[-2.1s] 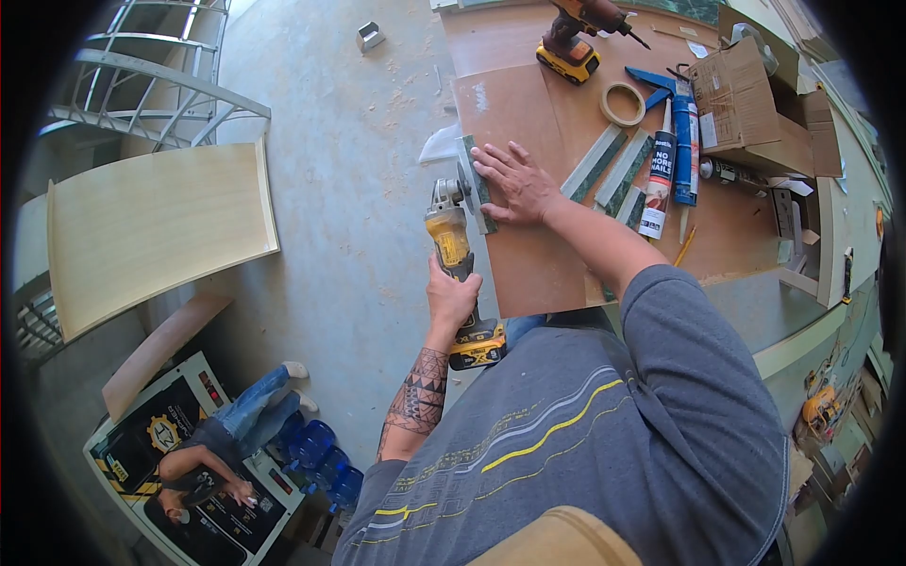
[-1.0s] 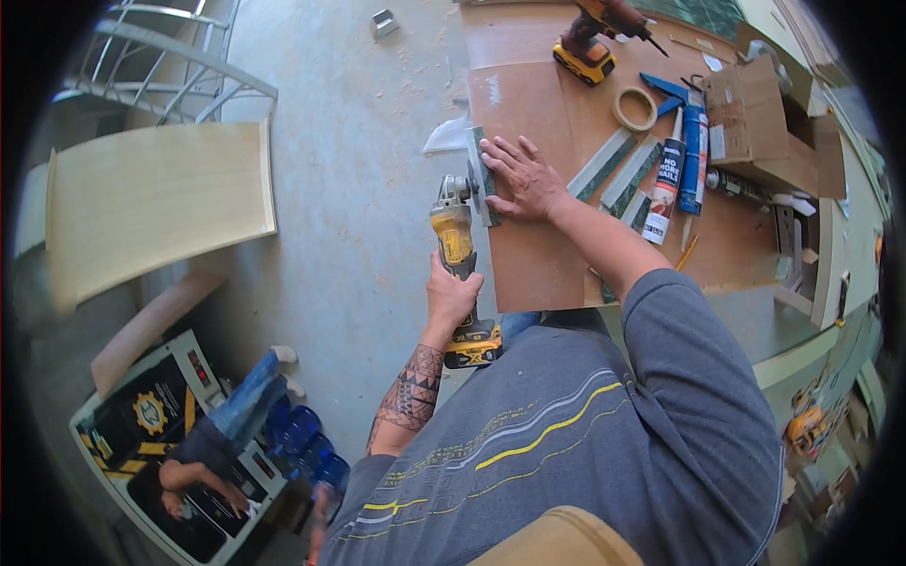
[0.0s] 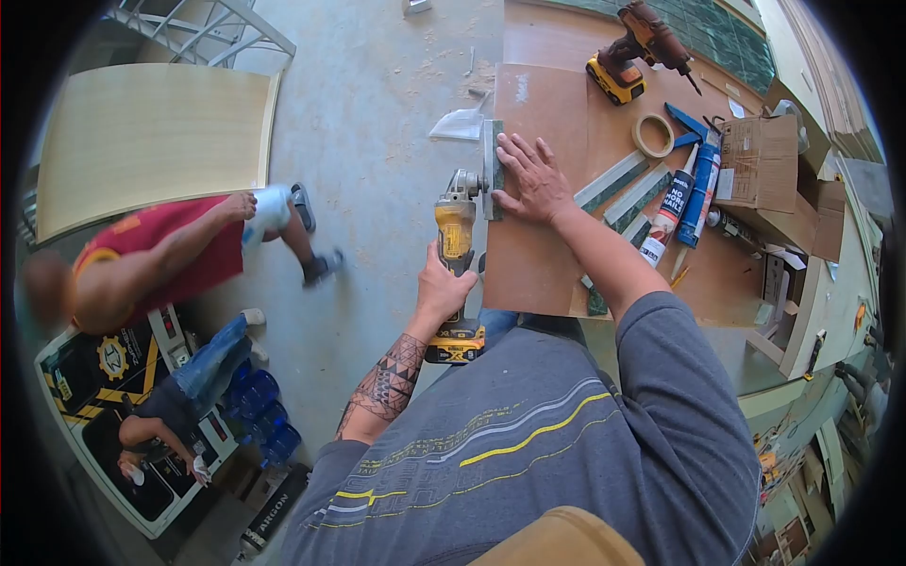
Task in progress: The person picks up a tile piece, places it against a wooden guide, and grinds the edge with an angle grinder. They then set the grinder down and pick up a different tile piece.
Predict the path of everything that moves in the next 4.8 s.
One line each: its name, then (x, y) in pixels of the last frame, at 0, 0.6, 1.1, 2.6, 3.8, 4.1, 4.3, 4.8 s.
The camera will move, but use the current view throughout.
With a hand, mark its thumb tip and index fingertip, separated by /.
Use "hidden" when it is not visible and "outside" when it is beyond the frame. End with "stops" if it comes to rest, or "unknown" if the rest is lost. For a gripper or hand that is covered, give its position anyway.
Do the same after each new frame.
yellow cordless angle grinder: (454, 246) (456, 247) (456, 254) (452, 250) (456, 165) (458, 161) (458, 164) (459, 184)
left hand: (470, 271)/(442, 240) (470, 274)/(445, 242) (470, 280)/(445, 249) (469, 279)/(442, 250) (471, 184)/(444, 162) (469, 180)/(442, 157) (470, 184)/(442, 161) (474, 207)/(447, 184)
right hand: (496, 193)/(500, 149) (497, 191)/(502, 147) (498, 191)/(502, 147) (500, 188)/(502, 148) (503, 201)/(501, 173) stops

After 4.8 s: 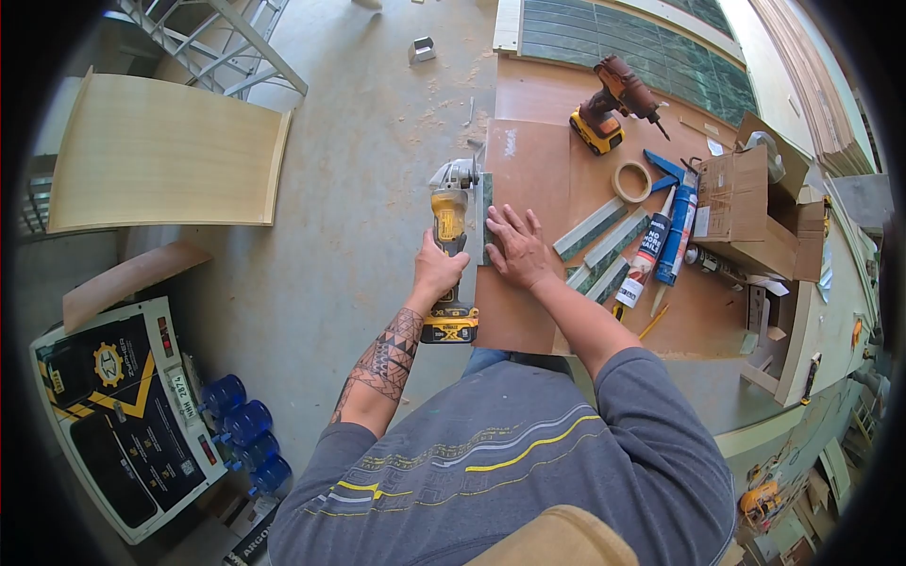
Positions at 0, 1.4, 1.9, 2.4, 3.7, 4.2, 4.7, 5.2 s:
yellow cordless angle grinder: (450, 232) (315, 248) (330, 164) (523, 148) (552, 156) stops
green marble tile strip: (484, 219) (511, 229) (534, 336) (488, 357) (501, 49) outside (563, 2) (565, 2)
left hand: (463, 253)/(440, 232) (334, 257)/(317, 241) (345, 178)/(339, 138) (524, 180)/(542, 128) (444, 39)/(468, 30) outside outside outside
right hand: (490, 247)/(489, 222) (495, 259)/(522, 241) (529, 343)/(534, 347) (475, 368)/(484, 372) (509, 60)/(517, 68) outside/(583, 9) (589, 13)/(598, 16) (593, 15)/(595, 16)

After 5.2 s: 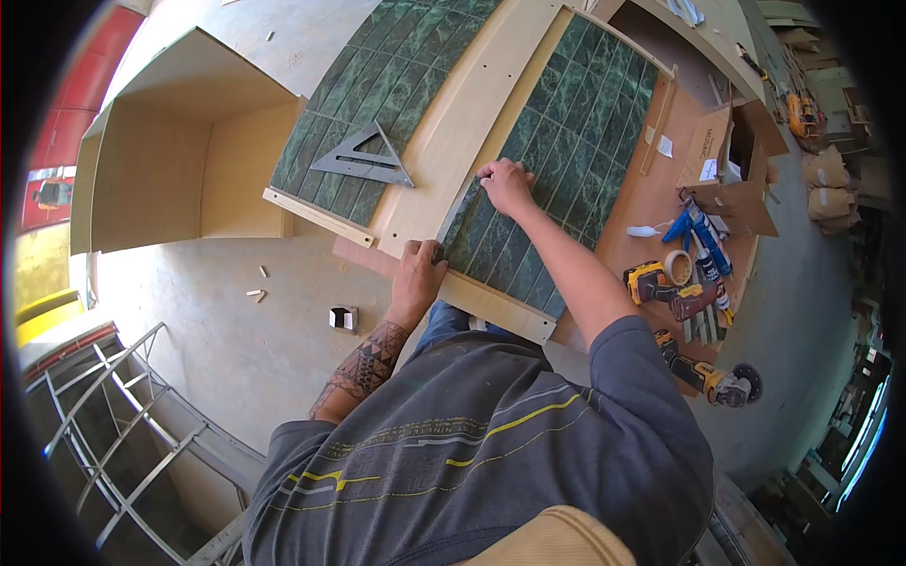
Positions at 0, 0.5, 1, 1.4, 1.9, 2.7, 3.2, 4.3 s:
green marble tile strip: (462, 212) (459, 220) (460, 217) (458, 216) (458, 211) (438, 211) stops
left hand: (444, 265)/(436, 247) (445, 266)/(439, 248) (443, 264)/(437, 248) (443, 264)/(437, 246) (446, 261)/(438, 233) (502, 289)/(512, 278) (643, 387)/(661, 356) (692, 363)/(687, 348)
right hand: (483, 181)/(482, 176) (477, 180)/(479, 178) (476, 179)/(478, 179) (475, 179)/(479, 180) (470, 166)/(475, 169) (558, 352)/(557, 351) (632, 444)/(631, 443) (704, 357)/(704, 346)

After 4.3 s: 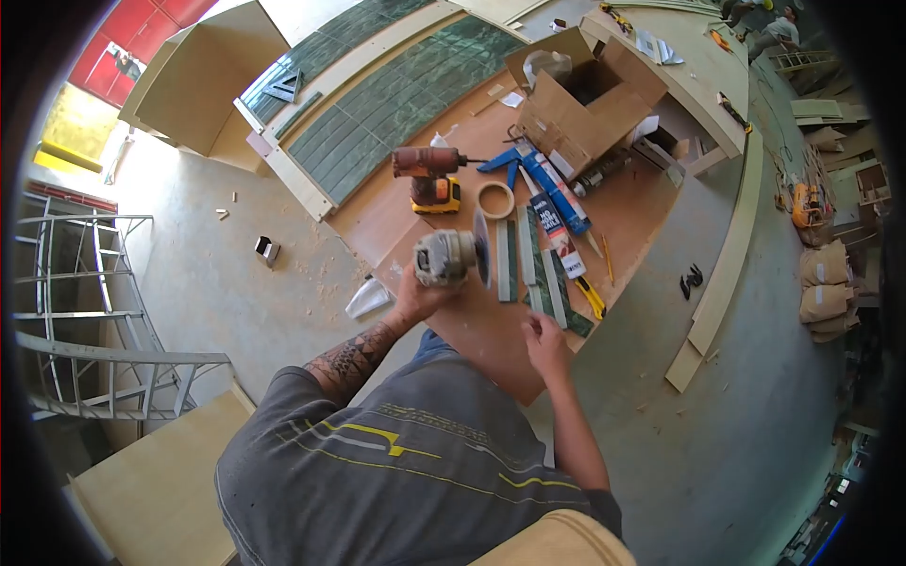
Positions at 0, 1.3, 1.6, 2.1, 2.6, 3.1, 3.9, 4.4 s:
yellow cordless angle grinder: (439, 266) (427, 441) (464, 441) (474, 406) (468, 406) (444, 402) (419, 361) (417, 356)
green marble tile strip: (507, 260) (441, 330) stops
left hand: (461, 284)/(452, 257) (440, 433)/(435, 434) (480, 432)/(469, 432) (480, 404)/(487, 389) (476, 399)/(481, 393) (456, 396)/(454, 396) (439, 361)/(417, 363) (438, 358)/(415, 361)
right hand: (525, 325)/(531, 315) (459, 356)/(448, 324) (465, 353)/(445, 323) (482, 348)/(443, 327) (471, 347)/(438, 321) stops

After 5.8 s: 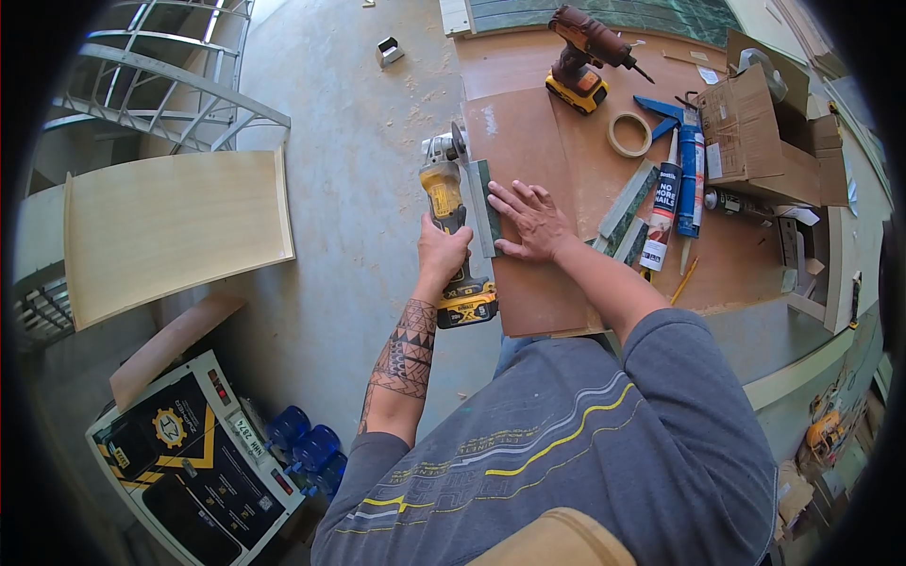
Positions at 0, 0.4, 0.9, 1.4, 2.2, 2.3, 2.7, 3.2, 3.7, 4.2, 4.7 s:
yellow cordless angle grinder: (449, 209) (447, 210) (447, 212) (447, 214) (448, 218) (447, 218) (448, 221) (449, 224) (450, 228) stops
left hand: (465, 227)/(444, 215) (465, 229)/(442, 218) (466, 232)/(443, 220) (466, 236)/(443, 223) (466, 239)/(444, 227) (466, 239)/(444, 227) (466, 242)/(442, 230) (466, 246)/(442, 233) (468, 249)/(439, 234) (469, 252)/(440, 238) (468, 255)/(444, 242)

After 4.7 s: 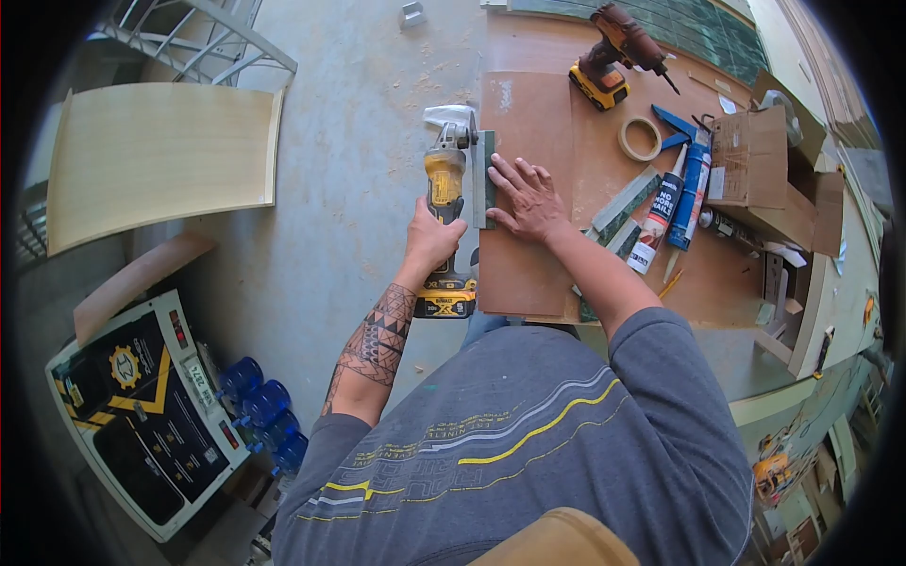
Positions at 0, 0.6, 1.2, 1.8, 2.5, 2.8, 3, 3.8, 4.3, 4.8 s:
yellow cordless angle grinder: (444, 195) (444, 202) (445, 202) (446, 206) (447, 210) (445, 213) (445, 214) (445, 221) stops
left hand: (459, 221)/(435, 204) (458, 225)/(433, 206) (461, 228)/(433, 211) (462, 231)/(430, 210) (456, 234)/(432, 216) (461, 238)/(434, 218) (460, 239)/(434, 219) (460, 245)/(435, 226) stops

